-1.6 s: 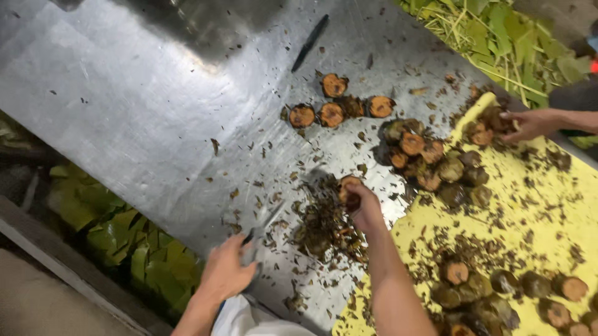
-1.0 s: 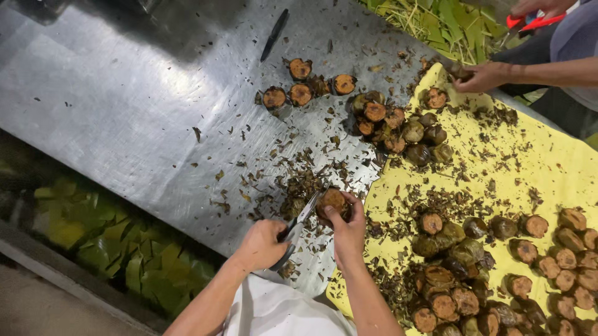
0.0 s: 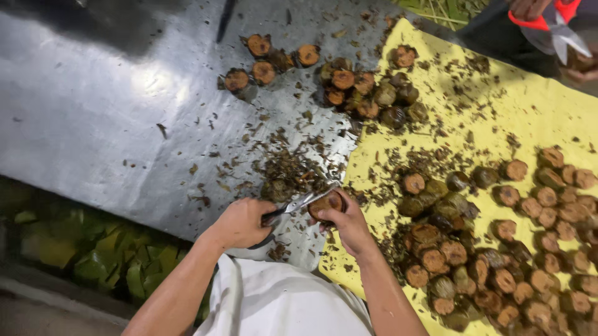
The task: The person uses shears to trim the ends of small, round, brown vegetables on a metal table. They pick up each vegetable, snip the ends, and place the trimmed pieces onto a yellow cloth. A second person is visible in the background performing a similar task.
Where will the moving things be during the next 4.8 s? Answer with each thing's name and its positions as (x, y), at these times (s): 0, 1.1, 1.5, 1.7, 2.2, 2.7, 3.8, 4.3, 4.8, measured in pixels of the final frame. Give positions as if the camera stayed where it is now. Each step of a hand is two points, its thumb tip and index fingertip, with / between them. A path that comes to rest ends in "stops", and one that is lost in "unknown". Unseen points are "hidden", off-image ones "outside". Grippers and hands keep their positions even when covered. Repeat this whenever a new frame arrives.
black-handled metal shears: (291, 207) (246, 238) (264, 202) (308, 184) (309, 192) (300, 196) (306, 200) (272, 202) (229, 245)
round brown vegetable: hidden (370, 115) (363, 146) (349, 163) (341, 180) (333, 190) (336, 201) (454, 230) hidden
left hand: (265, 228)/(267, 219) (241, 259)/(241, 245) (262, 233)/(249, 202) (299, 211)/(288, 186) (294, 218)/(290, 214) (282, 219)/(281, 213) (288, 220)/(289, 213) (259, 229)/(255, 209) (225, 264)/(221, 249)
right hand: (319, 211)/(323, 192) (369, 121)/(386, 103) (370, 142)/(363, 140) (352, 168)/(353, 163) (334, 187)/(352, 174) (334, 201)/(339, 177) (332, 209)/(334, 193) (445, 224)/(462, 210) (340, 116)/(328, 98)

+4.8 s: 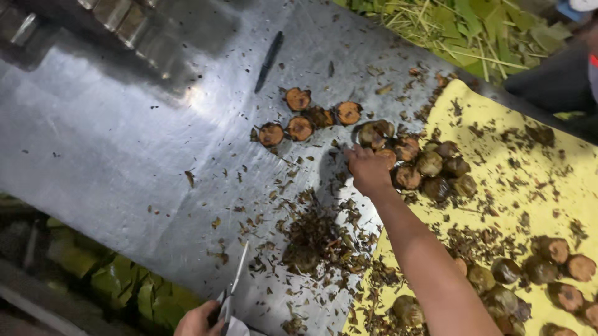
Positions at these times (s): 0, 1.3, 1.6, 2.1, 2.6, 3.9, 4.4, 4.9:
black-handled metal shears: (230, 294) (274, 255) (282, 265) (292, 276) (289, 277) (204, 319) (242, 260) (281, 261)
round brown vegetable: (356, 157) (332, 283) (334, 319) (318, 320) (330, 324) hidden hidden hidden
round brown vegetable: (270, 134) (270, 134) (270, 134) (270, 134) (270, 134) (252, 143) (281, 220) (308, 254)
left hand: (223, 316)/(221, 297) (266, 287)/(261, 275) (266, 302)/(267, 269) (264, 301)/(270, 276) (265, 305)/(270, 270) (213, 321)/(208, 307) (244, 293)/(228, 268) (267, 293)/(262, 288)
right hand: (363, 169)/(351, 148) (341, 259)/(358, 241) (348, 268)/(347, 247) (327, 288)/(325, 264) (327, 289)/(331, 274) (262, 139)/(261, 107) (291, 212)/(295, 203) (313, 250)/(331, 234)

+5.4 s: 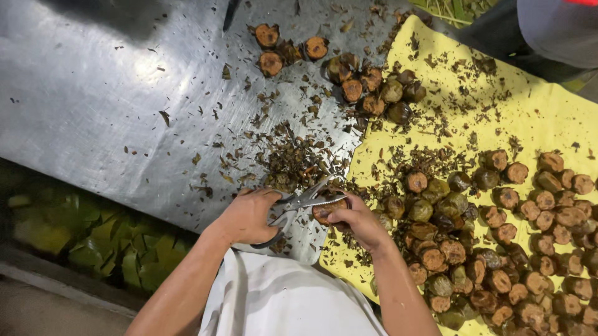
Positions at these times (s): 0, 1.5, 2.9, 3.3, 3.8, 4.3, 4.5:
black-handled metal shears: (297, 203) (249, 218) (296, 198) (304, 200) (304, 192) (301, 195) (298, 192)
round brown vegetable: (351, 90) (358, 106) (345, 174) (338, 179) (342, 181) (337, 194) (356, 207)
left hand: (272, 227)/(277, 197) (245, 241)/(238, 222) (289, 226)/(280, 206) (293, 225)/(288, 220) (284, 218)/(283, 208) (280, 215)/(278, 209) (277, 212)/(279, 205)
right hand: (332, 218)/(328, 198) (357, 116)/(367, 94) (343, 177)/(355, 173) (333, 178)/(348, 176) (336, 183)/(350, 174) (332, 197)/(335, 183) (352, 214)/(353, 194)

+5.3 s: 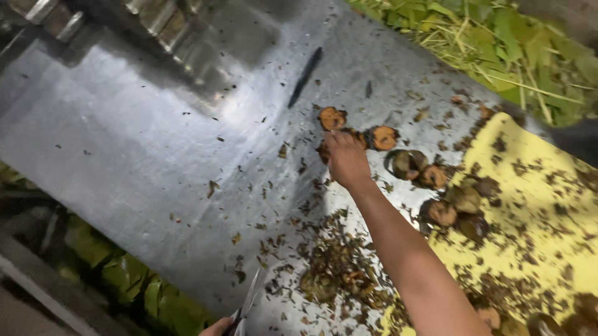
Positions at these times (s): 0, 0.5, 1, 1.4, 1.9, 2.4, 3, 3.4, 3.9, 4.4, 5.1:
black-handled metal shears: (243, 313) (268, 284) (302, 296) (294, 290) (298, 291) (318, 310) (326, 307) (329, 303) (301, 289) (275, 274) (324, 284)
round brown vegetable: (330, 149) (335, 228) (337, 303) (352, 304) (367, 312) (365, 320) (375, 324) outside (535, 315) hidden hidden
round brown vegetable: (440, 213) (440, 213) (440, 213) (440, 213) (440, 213) (440, 213) (440, 213) (440, 213) (440, 213) (404, 213) (363, 310)
left hand: (245, 327)/(241, 309) (264, 313)/(257, 287) (280, 321)/(277, 311) (274, 319)/(276, 291) (277, 320)/(281, 306) (291, 331)/(291, 320) (295, 330)/(300, 315) (298, 320)/(303, 308) (279, 317)/(274, 309) (264, 305)/(261, 276) (305, 312)/(299, 304)
right hand: (337, 156)/(331, 136) (331, 223)/(340, 215) (326, 301)/(332, 280) (342, 304)/(359, 277) (376, 299)/(375, 283) (358, 307)/(372, 286) (371, 312)/(371, 299) outside/(400, 320) (515, 303)/(533, 297) (395, 215)/(406, 201) (358, 284)/(372, 265)

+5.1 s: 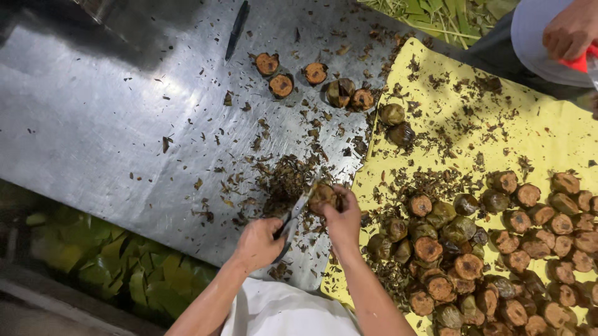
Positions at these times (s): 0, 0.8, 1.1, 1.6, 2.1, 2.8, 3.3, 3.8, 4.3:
black-handled metal shears: (295, 212) (305, 219) (304, 216) (297, 208) (259, 239) (254, 199) (271, 215) (286, 223) (291, 225)
round brown vegetable: (323, 199) (332, 212) (349, 216) (436, 248) hidden hidden hidden hidden hidden
round brown vegetable: (280, 86) (280, 86) (280, 86) (280, 86) (280, 86) (278, 152) (300, 203) (315, 217) (326, 226)
left hand: (282, 237)/(277, 234) (286, 244)/(282, 239) (287, 243)/(291, 229) (290, 234)/(289, 225) (250, 263)/(246, 261) (259, 220)/(246, 211) (267, 243)/(262, 234) (267, 250)/(263, 243) (267, 247)/(271, 235)
right hand: (323, 204)/(333, 187) (321, 218)/(331, 202) (339, 226)/(351, 205) (422, 261)/(432, 241) (410, 163)/(423, 151) (284, 158)/(289, 158) (303, 199)/(315, 187) (314, 216)/(316, 203) (328, 231)/(326, 211)

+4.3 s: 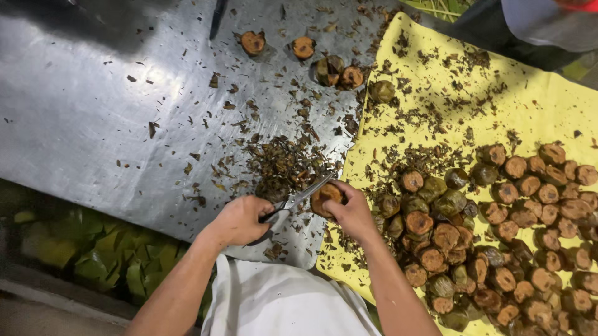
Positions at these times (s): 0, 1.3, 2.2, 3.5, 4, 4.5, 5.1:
black-handled metal shears: (291, 203) (241, 244) (282, 191) (280, 203) (309, 220) (228, 223) (266, 189)
round brown vegetable: (351, 77) (362, 72) (306, 166) (314, 195) (465, 238) hidden hidden
round brown vegetable: (303, 48) (303, 48) (303, 48) (303, 48) (303, 48) (312, 49) (309, 163)
left hand: (267, 224)/(271, 214) (235, 245)/(232, 235) (281, 217)/(269, 206) (267, 231)/(262, 207) (291, 244)/(288, 238) (228, 233)/(220, 226) (261, 221)/(250, 200)
right hand: (327, 207)/(324, 189) (351, 94)/(371, 72) (304, 173)/(312, 156) (304, 202)/(315, 185) (454, 248)/(469, 231) (310, 68)/(318, 47) (298, 173)/(301, 165)

